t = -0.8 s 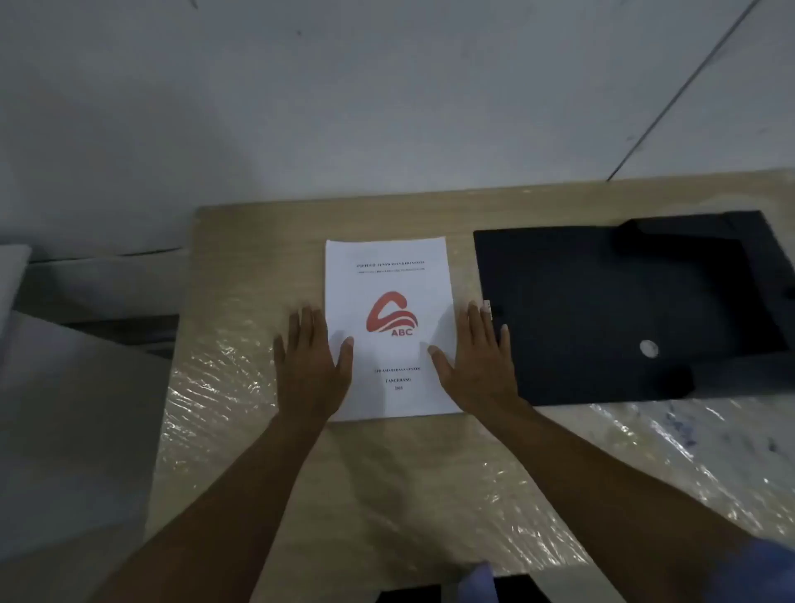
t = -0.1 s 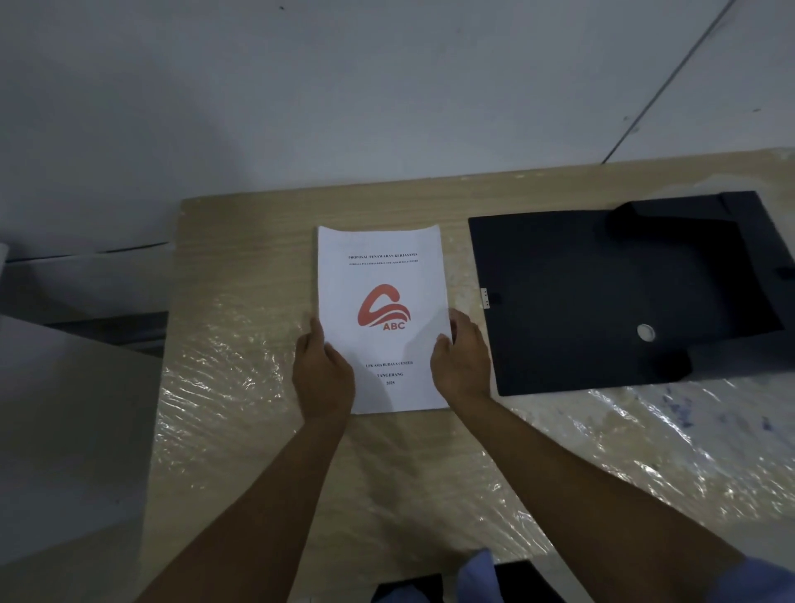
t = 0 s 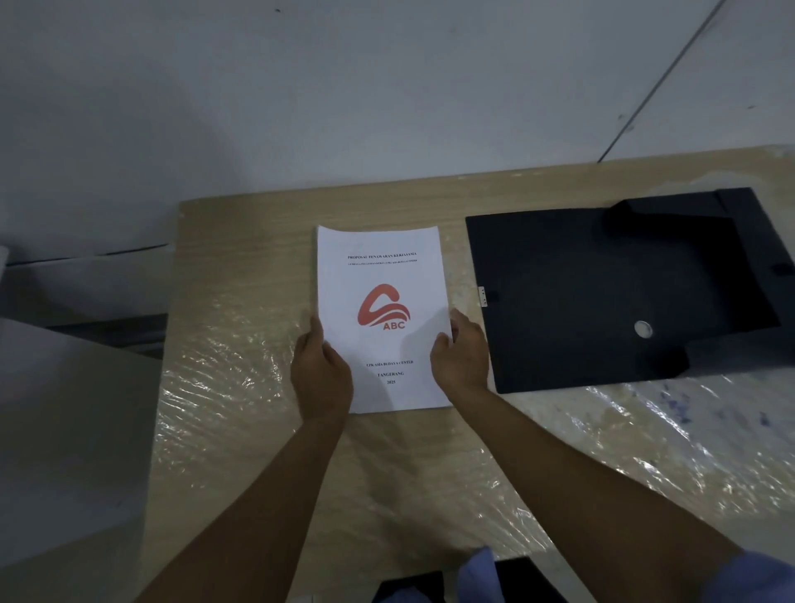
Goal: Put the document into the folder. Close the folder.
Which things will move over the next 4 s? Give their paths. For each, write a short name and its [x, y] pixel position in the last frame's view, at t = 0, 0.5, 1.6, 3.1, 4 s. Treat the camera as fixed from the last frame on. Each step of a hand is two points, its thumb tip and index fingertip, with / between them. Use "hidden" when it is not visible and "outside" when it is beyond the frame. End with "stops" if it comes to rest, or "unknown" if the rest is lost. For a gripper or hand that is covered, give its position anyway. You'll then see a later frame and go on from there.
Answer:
white document with red ABC logo: [384, 318] [402, 307] [634, 276] [678, 288] [741, 278]
left hand: [320, 347]/[309, 315] [329, 330]/[324, 304] [574, 289]/[550, 265] [615, 312]/[582, 286] [660, 293]/[641, 278]
right hand: [442, 330]/[445, 312] [472, 322]/[468, 297] [718, 314]/[722, 284] [736, 371]/[773, 313] [744, 370]/[774, 318]

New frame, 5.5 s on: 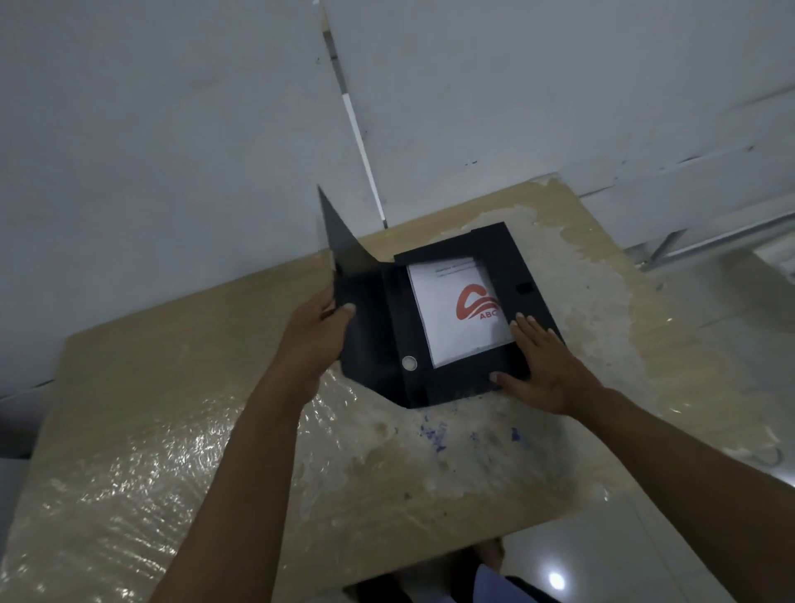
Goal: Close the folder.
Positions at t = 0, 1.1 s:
black box folder: [416, 315] [472, 305]
left hand: [348, 306]/[359, 284] [461, 357]/[440, 327]
right hand: [490, 372]/[515, 317] [505, 383]/[526, 323]

